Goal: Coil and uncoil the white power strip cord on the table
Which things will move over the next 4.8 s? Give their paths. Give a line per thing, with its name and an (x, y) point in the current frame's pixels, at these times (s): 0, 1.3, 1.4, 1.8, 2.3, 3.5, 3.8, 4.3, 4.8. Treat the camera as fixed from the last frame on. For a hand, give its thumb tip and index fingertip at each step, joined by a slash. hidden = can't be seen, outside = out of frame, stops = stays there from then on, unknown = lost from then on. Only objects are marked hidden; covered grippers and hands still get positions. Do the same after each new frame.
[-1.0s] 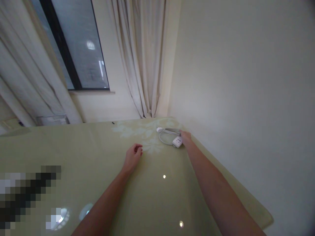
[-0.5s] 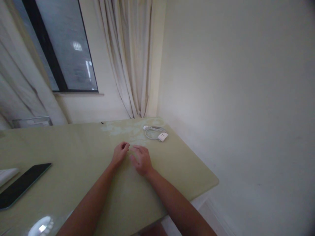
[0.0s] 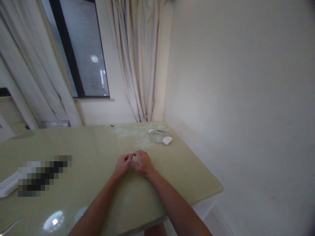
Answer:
white power strip with cord: (167, 140) (167, 140) (167, 140) (167, 140) (167, 140) (152, 156) (140, 155) (144, 157) (143, 148)
left hand: (135, 154)/(135, 159) (136, 153)/(138, 158) (136, 153)/(138, 158) (136, 153)/(137, 159) (137, 153)/(135, 160) (131, 154)/(129, 154) (123, 157)/(126, 151) (140, 165)/(139, 165) (133, 152)/(134, 156)
right hand: (129, 160)/(132, 155) (131, 158)/(133, 155) (131, 158)/(133, 155) (130, 158)/(133, 158) (131, 158)/(133, 154) (133, 167)/(134, 163) (137, 153)/(137, 151) (146, 146)/(147, 149) (140, 154)/(145, 143)

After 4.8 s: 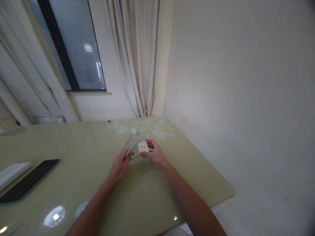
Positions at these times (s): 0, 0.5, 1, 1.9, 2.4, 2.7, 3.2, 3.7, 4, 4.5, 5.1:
white power strip with cord: (143, 147) (152, 140) (140, 147) (171, 138) (161, 140) stops
left hand: (132, 151)/(133, 156) (142, 165)/(133, 172) (141, 162)/(137, 166) (139, 160)/(137, 162) (143, 164)/(140, 166) (142, 162)/(139, 165) (141, 160)/(139, 165) (141, 160)/(139, 165) (133, 153)/(134, 159) (123, 157)/(122, 154) (123, 148)/(120, 148)
right hand: (140, 153)/(145, 141) (155, 138)/(158, 138) (147, 144)/(147, 138) (175, 138)/(175, 139) (168, 138)/(169, 139) (168, 139)/(168, 140) stops

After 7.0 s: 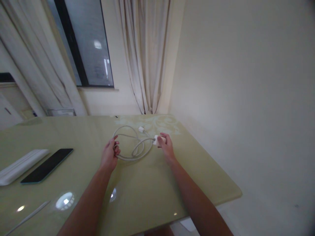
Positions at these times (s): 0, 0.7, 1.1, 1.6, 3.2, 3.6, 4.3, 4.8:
white power strip with cord: (157, 140) (161, 139) (161, 140) (186, 137) (163, 137) (165, 141) (129, 134) (127, 138)
left hand: (115, 138)/(117, 137) (127, 141)/(128, 139) (139, 148)/(139, 147) (131, 148)/(129, 142) unknown
right hand: (158, 137)/(160, 135) (156, 137)/(161, 137) (162, 135)/(162, 136) (189, 136)/(185, 134) (160, 142)/(163, 136) (164, 144)/(162, 133) (131, 166)/(131, 156) (135, 158)/(141, 162)

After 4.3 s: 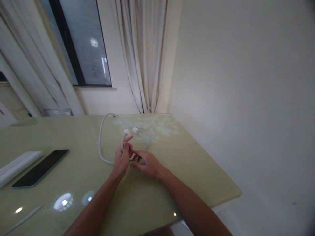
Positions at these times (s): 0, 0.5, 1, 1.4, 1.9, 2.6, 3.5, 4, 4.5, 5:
white power strip with cord: (127, 134) (125, 138) (131, 138) (135, 136) (148, 135) (148, 135) (144, 136) (146, 133) (146, 135) (141, 143)
left hand: (128, 141)/(133, 138) (130, 143)/(130, 138) (134, 145)/(134, 147) (138, 145)/(137, 148) (135, 153)/(135, 154) (126, 145)/(127, 146) (123, 143)/(115, 135) (113, 104)/(113, 112) (91, 102)/(93, 108) (122, 114)/(123, 119)
right hand: (129, 166)/(128, 156) (133, 159)/(139, 162) (143, 149)/(151, 158) (139, 157)/(148, 163) (147, 144)/(147, 152) (152, 150)/(152, 151) (135, 114)/(130, 115) (134, 110)/(134, 118) (139, 110)/(138, 120) (126, 126)/(130, 135)

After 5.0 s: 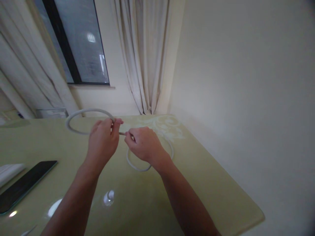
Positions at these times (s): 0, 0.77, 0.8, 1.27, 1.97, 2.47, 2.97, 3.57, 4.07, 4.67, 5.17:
white power strip with cord: (143, 154) (142, 156) (142, 156) (139, 156) (148, 144) (144, 148) (146, 145) (144, 146) (145, 145) (149, 155) (150, 158)
left hand: (119, 120)/(121, 125) (128, 122)/(129, 130) (128, 121)/(129, 130) (112, 114)/(118, 127) (112, 118)/(114, 127) (119, 116)/(125, 126) (130, 132)/(140, 153) (131, 146)/(130, 158) (138, 130)/(136, 134) (109, 113)/(112, 128) (99, 108)/(101, 120)
right hand: (125, 134)/(130, 144) (130, 132)/(129, 131) (130, 132)/(129, 130) (119, 134)/(119, 130) (137, 124)/(135, 128) (129, 131)/(130, 138) (127, 130)/(136, 128) (127, 132)/(129, 137) (129, 123)/(134, 134) (133, 122)/(132, 127) (135, 120)/(132, 123)

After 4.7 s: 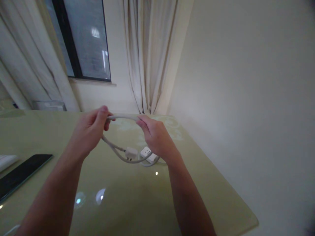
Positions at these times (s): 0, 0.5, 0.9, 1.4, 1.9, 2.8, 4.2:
white power strip with cord: (149, 155) (151, 157) (152, 158) (158, 157) (161, 156) (153, 149) (147, 145)
left hand: (112, 109)/(113, 124) (102, 103)/(103, 116) (106, 108)/(111, 119) (106, 104)/(110, 119) (119, 111)/(121, 121) (121, 121)/(119, 126) unknown
right hand: (136, 120)/(134, 125) (137, 118)/(134, 121) (140, 116)/(135, 122) (137, 116)/(129, 119) (140, 114)/(134, 119) (139, 113)/(136, 123) (142, 119)/(152, 94)

